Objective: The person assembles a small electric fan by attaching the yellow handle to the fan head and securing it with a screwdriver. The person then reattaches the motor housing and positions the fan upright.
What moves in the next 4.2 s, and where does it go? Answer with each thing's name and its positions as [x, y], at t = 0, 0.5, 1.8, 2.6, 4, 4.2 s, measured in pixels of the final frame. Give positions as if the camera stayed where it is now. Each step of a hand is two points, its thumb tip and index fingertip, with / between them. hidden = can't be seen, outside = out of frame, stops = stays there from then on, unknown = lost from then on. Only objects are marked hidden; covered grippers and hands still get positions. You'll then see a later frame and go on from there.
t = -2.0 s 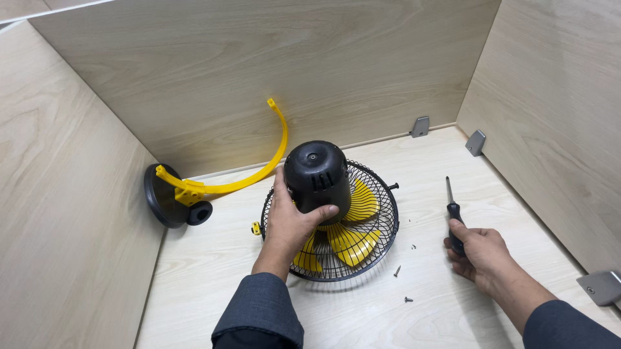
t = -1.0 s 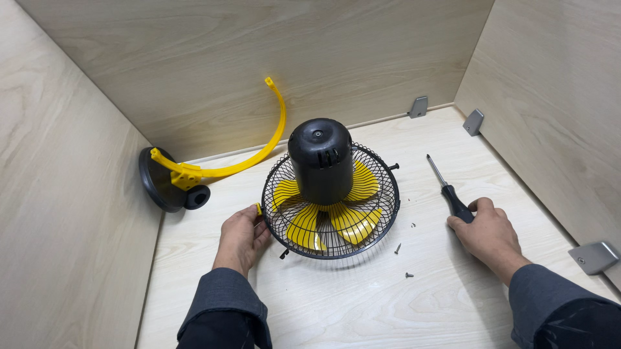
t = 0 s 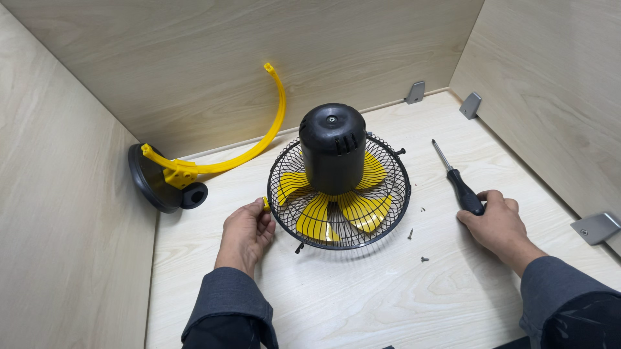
black fan head with yellow blades: [337, 178] [337, 178] [329, 180] [330, 182] [315, 196] [316, 192]
left hand: [260, 201]/[267, 203] [259, 212]/[268, 219] [270, 243]/[280, 239] [296, 242]/[297, 245] [266, 253]/[271, 252] [265, 251]/[270, 250]
right hand: [462, 216]/[484, 202] [467, 206]/[488, 185] [397, 201]/[388, 205] [398, 202]/[390, 207] [394, 199]/[392, 174] [387, 217]/[378, 192]

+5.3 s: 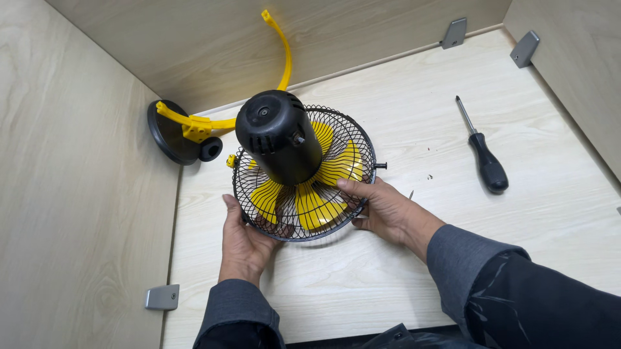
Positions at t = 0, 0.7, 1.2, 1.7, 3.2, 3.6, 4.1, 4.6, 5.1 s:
black fan head with yellow blades: [297, 167] [297, 132] [303, 147] [301, 154] [294, 155] stops
yellow curved handle with black round base: [198, 128] [198, 128] [198, 128] [198, 128] [196, 134] [187, 133] [228, 91] [376, 11] [429, 42]
left hand: [228, 196]/[255, 197] [260, 167]/[272, 164] [268, 171]/[281, 168] [267, 175]/[283, 174] [166, 153]/[159, 163] [149, 159]/[153, 167] [167, 138]/[184, 137] [288, 109]/[324, 116] [350, 159]/[372, 171]
right hand: [337, 183]/[338, 183] [356, 153]/[351, 141] [356, 154]/[353, 156] [353, 155]/[353, 162] [406, 159]/[401, 171] [407, 172]/[405, 175] [361, 114]/[366, 110] [292, 88]/outside [410, 65]/[422, 22]

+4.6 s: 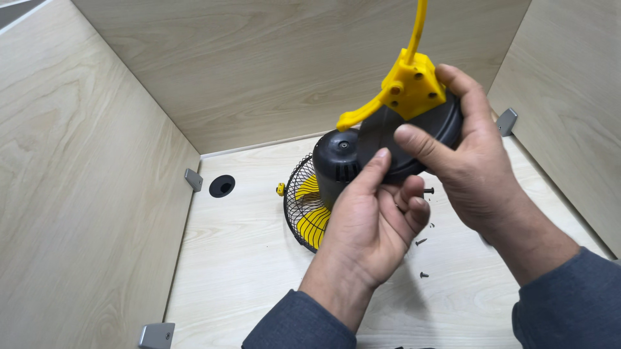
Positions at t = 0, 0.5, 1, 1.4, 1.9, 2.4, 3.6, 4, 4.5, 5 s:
yellow curved handle with black round base: [414, 85] [450, 110] [483, 155] [481, 163] [471, 154] [446, 155] [441, 150] [434, 146] stops
left hand: [379, 148]/[409, 156] [412, 195]/[427, 207] [383, 213]/[387, 214] [395, 217]/[398, 218] [397, 217]/[400, 217] [397, 219]/[397, 219] [281, 177]/[277, 170] [276, 183]/[274, 171] stops
right hand: [403, 131]/[436, 72] [467, 125]/[473, 97] [498, 168]/[500, 145] [493, 180]/[499, 158] [484, 171]/[488, 147] [460, 171]/[461, 147] [464, 165]/[462, 143] [460, 164]/[455, 142] [456, 164]/[453, 142] [456, 160]/[453, 140]

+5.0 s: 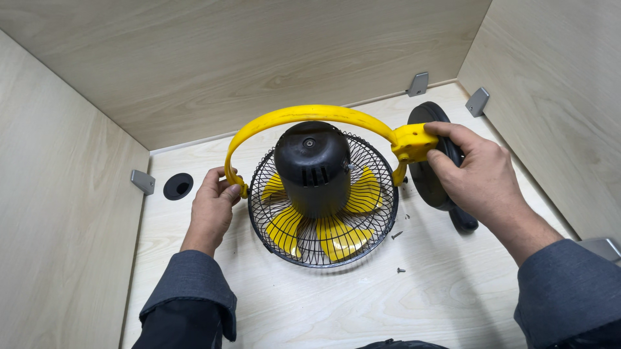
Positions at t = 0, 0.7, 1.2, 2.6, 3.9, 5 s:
yellow curved handle with black round base: [413, 142] [412, 138] [398, 115] [387, 201] [414, 191] [408, 187]
left hand: [236, 185]/[236, 171] [239, 189]/[238, 176] [239, 192]/[235, 178] [244, 169]/[239, 160] [240, 167]/[235, 159] [239, 169]/[233, 159]
right hand: [436, 155]/[432, 131] [429, 155]/[430, 129] [225, 162]/[199, 131] [256, 118]/[247, 119] [274, 120]/[263, 120] [271, 124]/[261, 125]

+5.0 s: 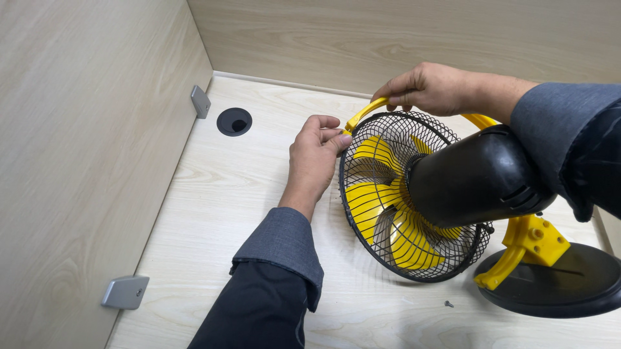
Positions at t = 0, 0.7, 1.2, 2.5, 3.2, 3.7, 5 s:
black fan head with yellow blades: [429, 192] [428, 195] [431, 195] [433, 200] [430, 199] [432, 201] [428, 206]
yellow curved handle with black round base: [535, 240] [541, 228] [545, 228] [541, 244] [529, 244] [527, 250] [483, 147]
left hand: [346, 137]/[340, 124] [346, 142]/[347, 133] [345, 146]/[350, 139] [350, 145]/[354, 143] [352, 150]/[350, 149] [354, 154]/[350, 154] [354, 160]/[353, 148]
right hand: [392, 104]/[375, 99] [397, 107]/[375, 103] [398, 114]/[374, 110] [395, 127]/[366, 126] [388, 132]/[365, 134] [391, 133]/[366, 137] [372, 149]/[360, 148]

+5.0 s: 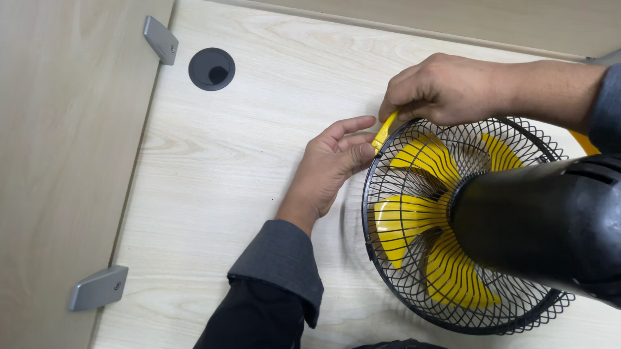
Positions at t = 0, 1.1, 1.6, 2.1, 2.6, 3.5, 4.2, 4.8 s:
black fan head with yellow blades: [475, 218] [481, 223] [484, 220] [484, 221] [493, 223] [478, 209] [496, 227] [497, 230]
yellow curved handle with black round base: [584, 142] [604, 153] [590, 131] outside outside outside outside outside
left hand: [376, 146]/[373, 120] [377, 156]/[383, 124] [377, 161]/[395, 129] [368, 162]/[384, 144] [366, 185]/[379, 165] [355, 213]/[361, 186] [369, 238]/[369, 200] [365, 236]/[368, 200]
right hand: [401, 124]/[384, 121] [401, 123]/[393, 120] [403, 116]/[378, 67] outside [566, 306]/[574, 287] [615, 300]/[616, 296] outside outside

